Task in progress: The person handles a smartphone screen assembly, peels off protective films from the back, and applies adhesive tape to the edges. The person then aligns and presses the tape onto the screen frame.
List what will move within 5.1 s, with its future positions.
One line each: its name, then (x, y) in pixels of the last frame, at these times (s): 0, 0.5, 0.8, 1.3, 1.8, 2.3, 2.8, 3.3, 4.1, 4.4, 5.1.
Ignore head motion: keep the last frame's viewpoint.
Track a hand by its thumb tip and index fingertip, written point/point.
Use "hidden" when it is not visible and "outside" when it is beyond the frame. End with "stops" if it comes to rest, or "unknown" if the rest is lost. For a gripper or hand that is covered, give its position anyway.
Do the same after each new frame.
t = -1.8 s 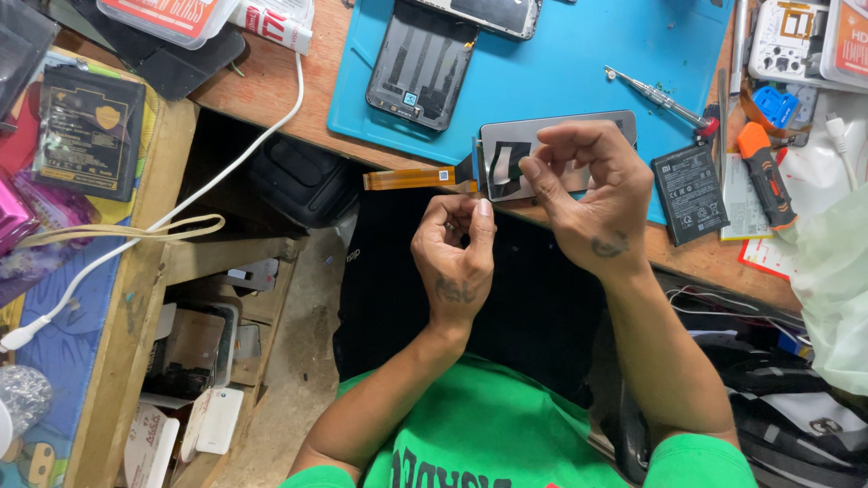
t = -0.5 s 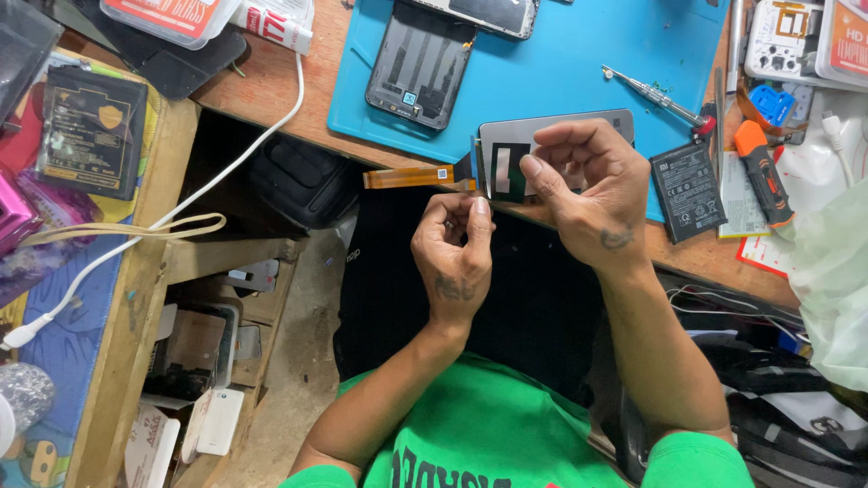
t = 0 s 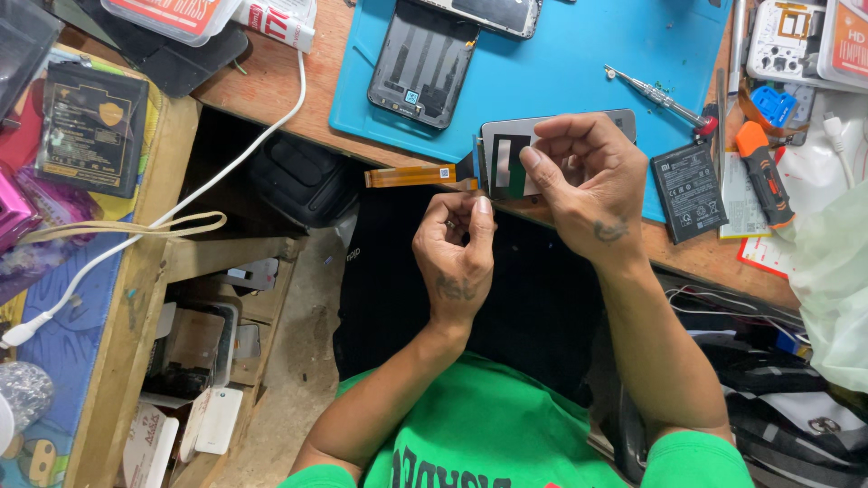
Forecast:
right hand: (526, 155)/(540, 133) (521, 151)/(535, 127) (524, 155)/(537, 128) (526, 169)/(539, 140) (522, 153)/(534, 129) (521, 151)/(535, 128) (520, 150)/(534, 126) (520, 148)/(534, 124) stops

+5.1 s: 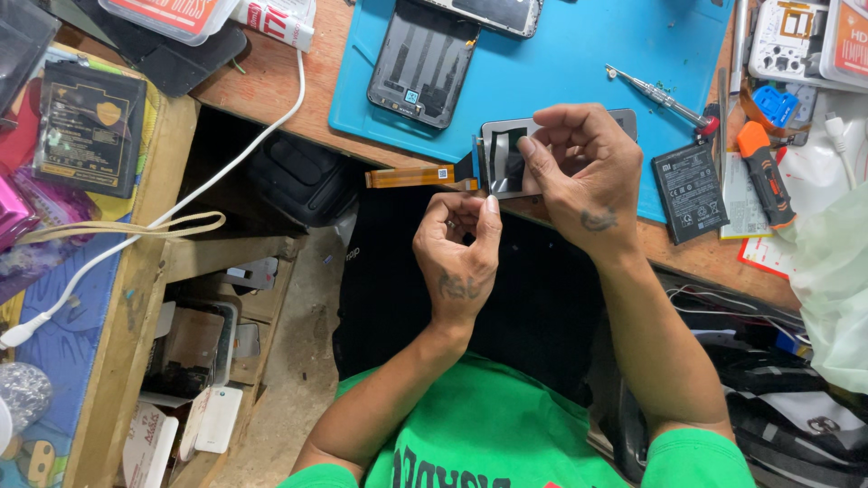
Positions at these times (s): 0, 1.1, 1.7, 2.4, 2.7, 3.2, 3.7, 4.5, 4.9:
black adhesive tape with rectangular cutout: (509, 161) (507, 161) (507, 161) (509, 165) (509, 175) (511, 168) (513, 171) (526, 165) (516, 161)
left hand: (494, 201)/(487, 209) (495, 200)/(487, 210) (495, 202)/(488, 210) (494, 202)/(487, 210) (495, 206)/(488, 212) (495, 163)/(503, 129) (518, 159)/(501, 153) (529, 148)/(513, 142) (513, 128)/(497, 122)
right hand: (523, 142)/(539, 120) (520, 141)/(538, 119) (521, 142)/(540, 118) (522, 149)/(542, 120) (524, 168)/(549, 137) (523, 167)/(546, 131) (526, 168)/(549, 130) (527, 190)/(538, 164) (527, 181)/(542, 159)

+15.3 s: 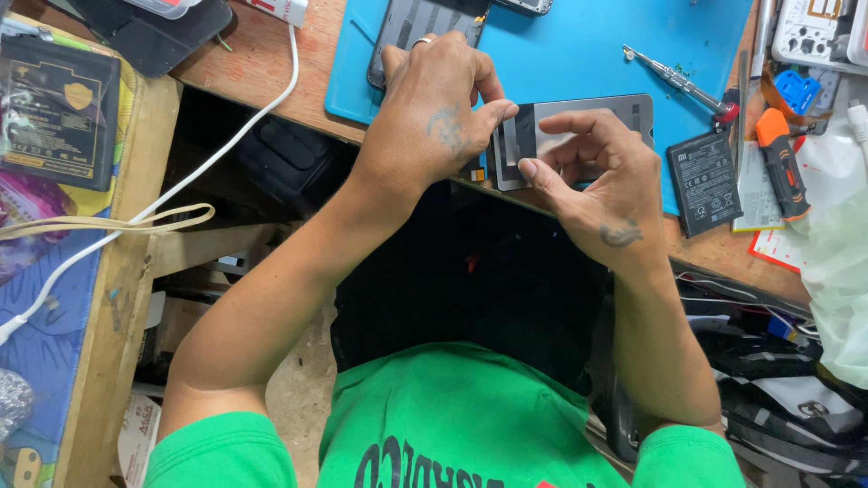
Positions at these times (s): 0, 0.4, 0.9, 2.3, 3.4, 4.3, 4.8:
left hand: (516, 115)/(491, 114) (518, 114)/(491, 113) (518, 115)/(491, 114) (429, 152)/(432, 140) (440, 250)/(442, 245) stops
right hand: (522, 164)/(545, 126) (522, 164)/(543, 127) (521, 165)/(543, 128) (561, 166)/(573, 156) (466, 262)/(492, 154) (468, 249)/(508, 128) (455, 263)/(493, 134)

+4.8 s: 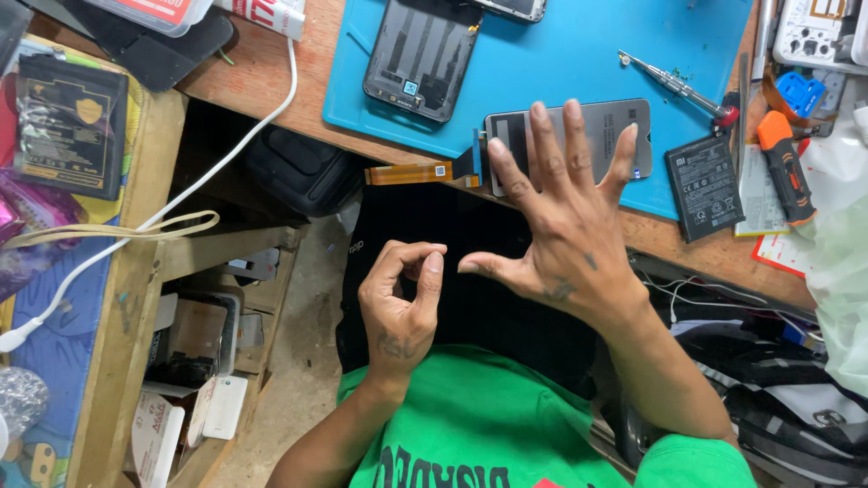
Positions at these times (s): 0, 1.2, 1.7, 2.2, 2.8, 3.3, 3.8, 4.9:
smartphone screen assembly with orange flex cable: (568, 146) (580, 147) (587, 147) (590, 149) (573, 146) (584, 152) (586, 190) (596, 174)
black adhesive tape with rectangular cutout: (509, 146) (509, 146) (509, 146) (509, 146) (510, 147) (514, 155) (531, 223) hidden
left hand: (440, 254)/(444, 249) (466, 213)/(477, 174) (464, 193)/(511, 143) (475, 192)/(518, 139) (517, 232)/(491, 154) (517, 228)/(476, 162) (545, 189)/(549, 196) (560, 213)/(567, 195)
right hand: (458, 270)/(496, 140) (552, 250)/(609, 188) (552, 251)/(606, 194) (557, 248)/(611, 192) (625, 182)/(680, 134) (635, 181)/(681, 136) (662, 180)/(687, 141) (619, 228)/(620, 203)

